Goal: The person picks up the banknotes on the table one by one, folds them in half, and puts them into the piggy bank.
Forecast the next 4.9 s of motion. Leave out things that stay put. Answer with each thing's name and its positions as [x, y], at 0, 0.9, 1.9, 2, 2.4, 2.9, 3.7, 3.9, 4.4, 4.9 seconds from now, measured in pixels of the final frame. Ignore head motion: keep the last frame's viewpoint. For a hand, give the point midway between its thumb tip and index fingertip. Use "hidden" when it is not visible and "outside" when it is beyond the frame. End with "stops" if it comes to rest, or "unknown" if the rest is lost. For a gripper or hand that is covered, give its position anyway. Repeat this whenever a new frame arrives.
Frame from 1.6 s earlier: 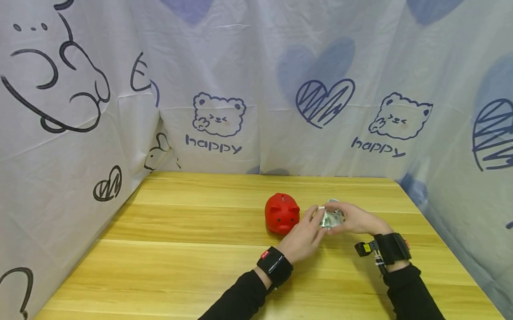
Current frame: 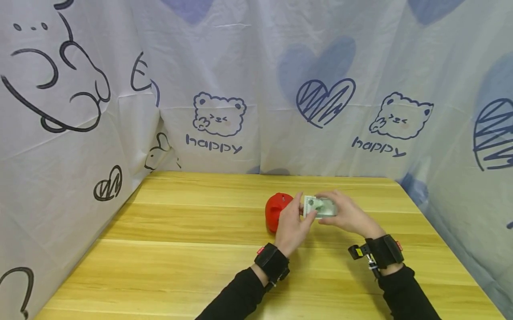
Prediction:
pale green banknote: [321, 206] [320, 206] [317, 205] [316, 205] [315, 204] [311, 199] [312, 205] stops
right hand: [313, 206] [310, 198] [311, 192] [311, 192] [310, 192] [309, 192] [309, 194] stops

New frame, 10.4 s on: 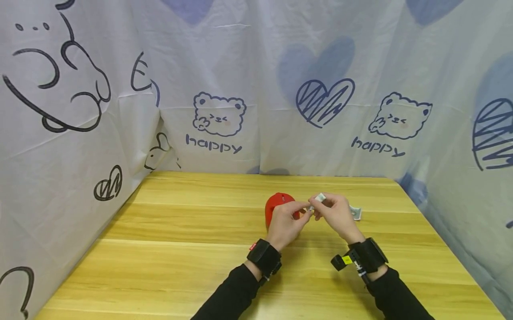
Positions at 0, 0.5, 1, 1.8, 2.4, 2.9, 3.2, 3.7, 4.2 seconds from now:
pale green banknote: [317, 201] [314, 198] [310, 196] [305, 198] [304, 199] stops
left hand: [308, 206] [304, 205] [300, 204] [296, 205] [291, 202] [281, 194] [280, 194] [280, 197] [281, 199]
right hand: [305, 200] [303, 198] [299, 196] [295, 199] stops

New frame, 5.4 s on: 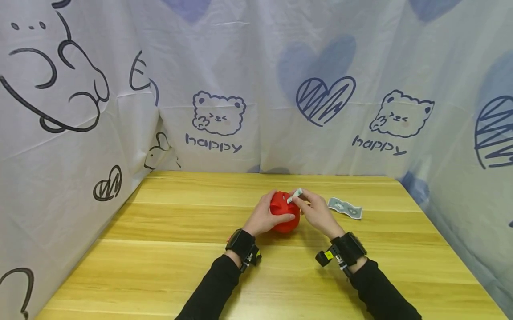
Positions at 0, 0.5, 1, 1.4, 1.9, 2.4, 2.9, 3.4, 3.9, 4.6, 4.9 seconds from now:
pale green banknote: [295, 196] [295, 195] [292, 194] [289, 192] [287, 190] [286, 190] [284, 191] [285, 191] [285, 192] [284, 193] hidden
right hand: [287, 195] [287, 196] [285, 194] [282, 192] [280, 194] [280, 195] [279, 196] [280, 196] [277, 196] [280, 192] [278, 189]

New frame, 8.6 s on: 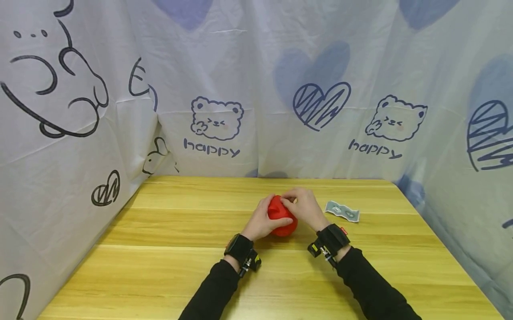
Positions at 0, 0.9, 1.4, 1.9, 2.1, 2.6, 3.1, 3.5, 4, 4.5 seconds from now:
right hand: [278, 198] [281, 199] [285, 198] [286, 198] [286, 198] [288, 199] [289, 199] [291, 200] [294, 200] [296, 201]

